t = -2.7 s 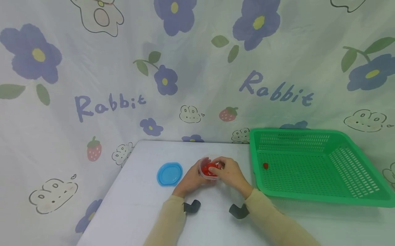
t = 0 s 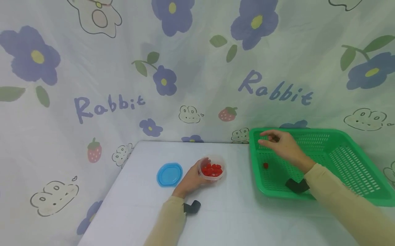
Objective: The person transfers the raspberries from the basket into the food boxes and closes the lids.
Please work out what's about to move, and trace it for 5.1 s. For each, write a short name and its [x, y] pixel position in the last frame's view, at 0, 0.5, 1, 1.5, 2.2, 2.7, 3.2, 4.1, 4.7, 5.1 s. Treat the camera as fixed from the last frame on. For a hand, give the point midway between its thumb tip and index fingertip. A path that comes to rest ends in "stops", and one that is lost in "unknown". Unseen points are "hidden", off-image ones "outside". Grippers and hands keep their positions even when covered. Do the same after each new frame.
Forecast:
red raspberry: [265, 165] [265, 165] [265, 165] [266, 165] [266, 164] [265, 154] [266, 148] [251, 149] [234, 151] [223, 156]
right hand: [254, 139] [261, 146] [263, 156] [260, 165] [259, 166] [258, 156] [259, 152] [243, 152] [228, 153] [216, 158]

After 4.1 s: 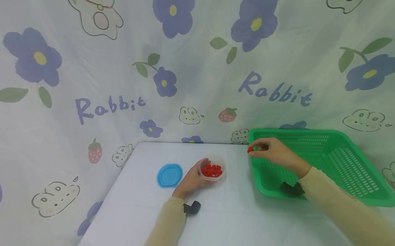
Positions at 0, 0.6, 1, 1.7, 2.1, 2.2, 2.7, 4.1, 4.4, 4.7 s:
red raspberry: [251, 150] [234, 151] [223, 157] [216, 166] [217, 168] [217, 168] [217, 168] hidden hidden hidden
left hand: [206, 171] [206, 171] [206, 171] [206, 171] [206, 171] [206, 171] [203, 169] [150, 164] [150, 168] [151, 171]
right hand: [243, 153] [228, 154] [216, 159] [209, 167] [210, 169] [209, 170] [209, 170] [175, 180] stops

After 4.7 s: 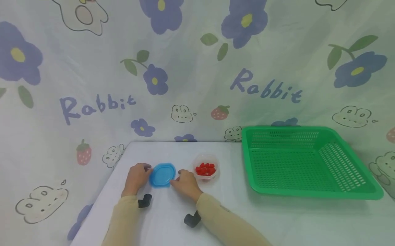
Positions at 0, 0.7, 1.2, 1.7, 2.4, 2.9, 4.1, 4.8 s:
blue plastic lid: [162, 175] [163, 175] [162, 172] [168, 165] [187, 161] [199, 162] [205, 165] [205, 165]
left hand: [143, 170] [144, 172] [143, 169] [149, 161] [167, 156] [180, 157] [188, 156] [193, 163]
right hand: [167, 179] [165, 178] [165, 174] [172, 168] [191, 163] [202, 161] [211, 163] [204, 165]

